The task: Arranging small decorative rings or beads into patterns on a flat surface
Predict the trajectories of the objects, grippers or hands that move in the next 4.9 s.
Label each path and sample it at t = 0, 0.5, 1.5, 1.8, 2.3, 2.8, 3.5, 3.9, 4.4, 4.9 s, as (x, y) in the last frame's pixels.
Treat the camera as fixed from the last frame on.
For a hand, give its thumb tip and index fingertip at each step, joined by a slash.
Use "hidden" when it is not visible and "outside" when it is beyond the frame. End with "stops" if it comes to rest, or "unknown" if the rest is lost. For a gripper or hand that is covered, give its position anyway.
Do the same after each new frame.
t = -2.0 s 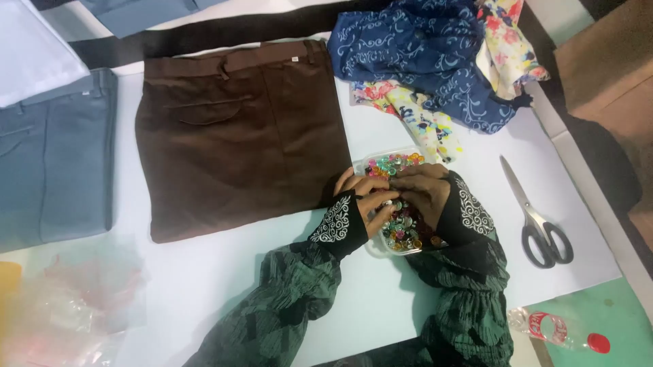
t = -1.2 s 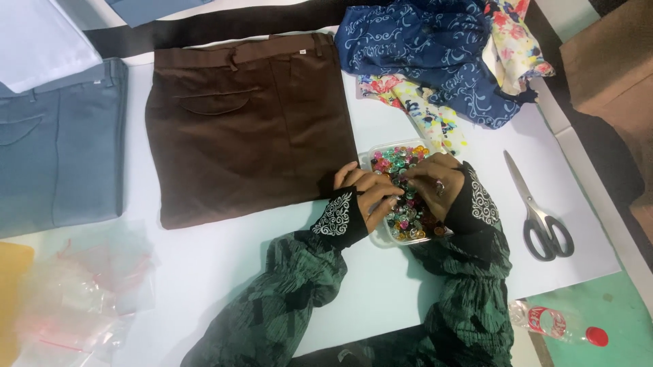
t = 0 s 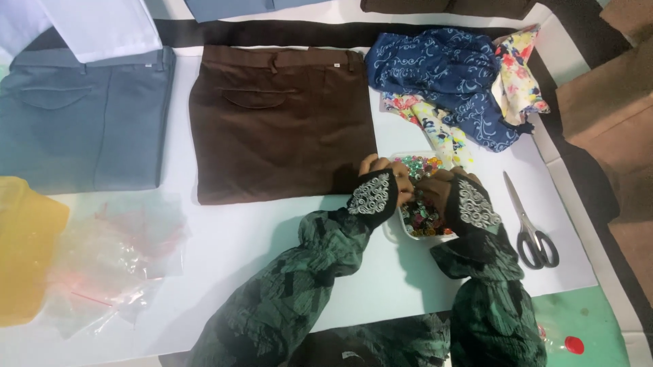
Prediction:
small black and silver button: hidden hidden hidden hidden hidden (423, 204) (349, 220) (305, 230) stops
left hand: (413, 194)/(403, 192) (411, 191)/(413, 182) (407, 189)/(419, 186) (412, 193)/(416, 185) (412, 189)/(414, 185) (383, 198)/(383, 194) (290, 236)/(295, 216) (291, 242)/(296, 213) stops
right hand: (411, 180)/(405, 172) (421, 192)/(417, 182) (422, 194)/(424, 193) (416, 211)/(417, 200) (411, 210)/(413, 200) (423, 205)/(429, 197) (305, 240)/(295, 226) (307, 231)/(294, 221) (340, 210)/(332, 204) (342, 216)/(332, 215)

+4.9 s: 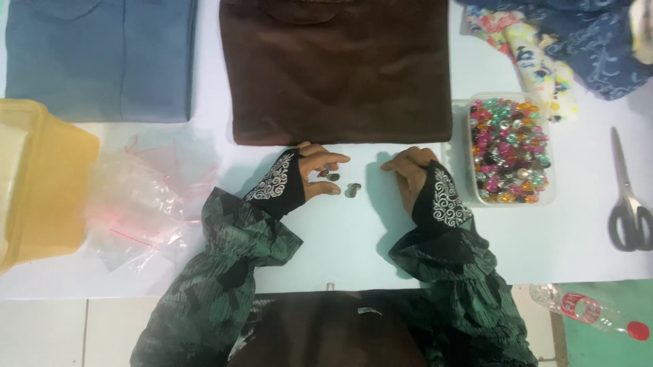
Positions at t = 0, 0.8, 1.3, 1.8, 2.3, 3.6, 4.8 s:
left hand: (340, 193)/(348, 161) (487, 182)/(485, 172) (487, 166)/(484, 165) (499, 187)/(499, 175) (511, 161)/(515, 157) (322, 167)/(324, 160) (325, 164)/(333, 160)
right hand: (400, 168)/(387, 166) (495, 167)/(496, 154) (525, 151)/(517, 144) (519, 173)/(514, 164) (529, 165)/(526, 157) (356, 169)/(348, 170) (363, 188)/(350, 172)

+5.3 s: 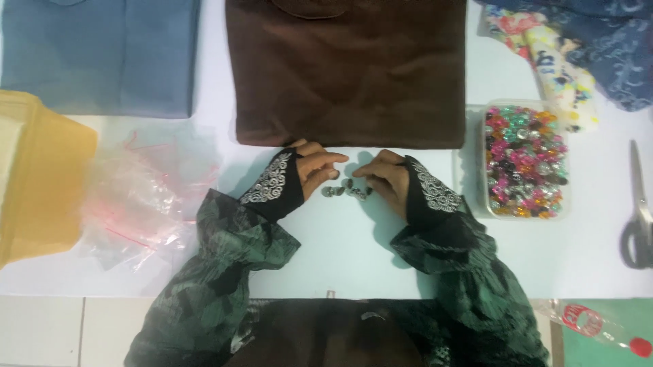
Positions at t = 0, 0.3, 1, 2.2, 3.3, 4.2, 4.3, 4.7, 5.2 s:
small black and silver button: hidden hidden hidden (561, 183) (546, 180) (389, 172) (375, 171) (374, 179) (370, 184)
left hand: (335, 170)/(343, 163) (334, 169)/(344, 156) (504, 190)/(498, 173) (536, 203)/(516, 171) (514, 183)/(514, 174) (330, 172)/(339, 170) (330, 172)/(340, 172) (334, 177)/(344, 169) (340, 202)/(350, 167)
right hand: (370, 181)/(358, 175) (374, 184)/(365, 178) (513, 200)/(516, 179) (563, 179)/(565, 171) (548, 178)/(551, 170) (369, 167)/(354, 165) (375, 165)/(356, 163) (370, 185)/(360, 163) (358, 195)/(350, 173)

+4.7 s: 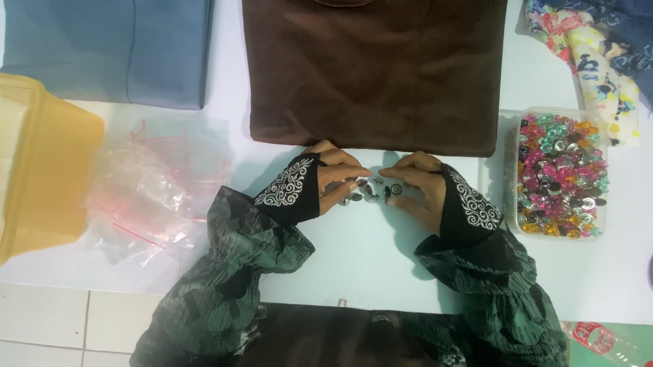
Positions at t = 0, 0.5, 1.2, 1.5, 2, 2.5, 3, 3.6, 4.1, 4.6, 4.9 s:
small black and silver button: (396, 189) (391, 193) (385, 199) (385, 199) (385, 199) (385, 199) (385, 199) (385, 199) (385, 199) hidden hidden
left hand: (355, 186)/(366, 177) (360, 213)/(373, 176) (437, 227)/(452, 194) (556, 222)/(577, 211) (576, 213)/(584, 189) (568, 186)/(582, 178) (584, 188)/(598, 180) (556, 195)/(571, 184) (369, 169)/(377, 161) (344, 179)/(352, 175) (348, 180)/(359, 172)
right hand: (392, 195)/(383, 171) (378, 205)/(370, 181) (480, 208)/(474, 186) (613, 223)/(608, 208) (582, 215)/(579, 196) (598, 209)/(599, 194) (564, 198)/(563, 183) (565, 194)/(559, 178) (513, 197)/(507, 183) (384, 185)/(373, 173) (376, 170)/(377, 158)

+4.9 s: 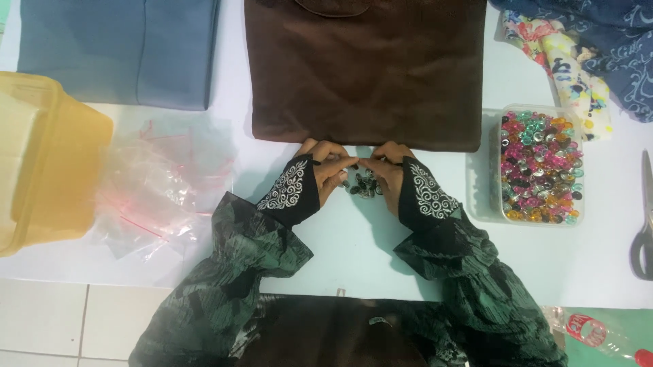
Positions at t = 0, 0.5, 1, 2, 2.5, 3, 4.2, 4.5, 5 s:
small black and silver button: hidden hidden hidden hidden hidden hidden hidden (335, 171) (320, 171)
left hand: (345, 171)/(355, 164) (368, 183)/(379, 163) (522, 188)/(527, 183) (542, 169)/(558, 158) (547, 170)/(555, 154) (552, 168)/(554, 149) (346, 158)/(355, 150) (331, 170)/(336, 166) (340, 193)/(346, 151)
right hand: (370, 164)/(372, 154) (418, 179)/(408, 166) (561, 193)/(554, 179) (565, 179)/(560, 165) (551, 177)/(553, 165) (553, 174)/(553, 157) (401, 171)/(392, 165) (371, 174)/(361, 168) (359, 186)/(350, 168)

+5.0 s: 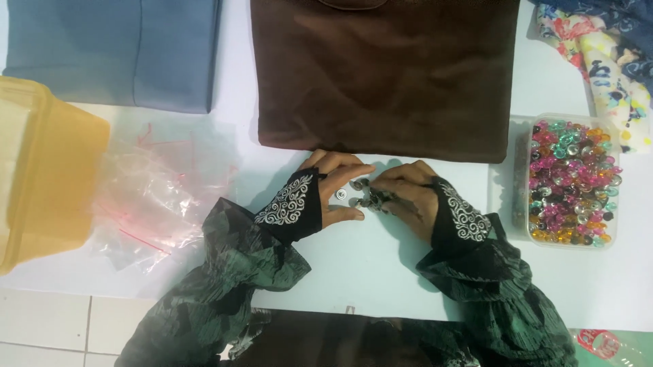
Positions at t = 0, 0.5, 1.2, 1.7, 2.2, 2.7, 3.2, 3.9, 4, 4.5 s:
small black and silver button: hidden hidden hidden hidden hidden (594, 181) (608, 171) (493, 183) (479, 185) (415, 192)
left hand: (364, 215)/(372, 169) (361, 206)/(367, 161) (573, 199)/(602, 185) (571, 176)/(578, 177) (586, 153)/(581, 134) (598, 162)/(615, 140) (611, 157)/(616, 134) (606, 167)/(626, 148) (583, 175)/(606, 160) (370, 186)/(381, 180)
right hand: (383, 205)/(374, 186) (383, 202)/(373, 187) (627, 201)/(624, 175) (590, 198)/(583, 188) (572, 184)/(570, 170) (601, 187)/(606, 165) (615, 176)/(633, 161) (625, 184)/(636, 172) (593, 189)/(606, 176) (419, 196)/(412, 189)

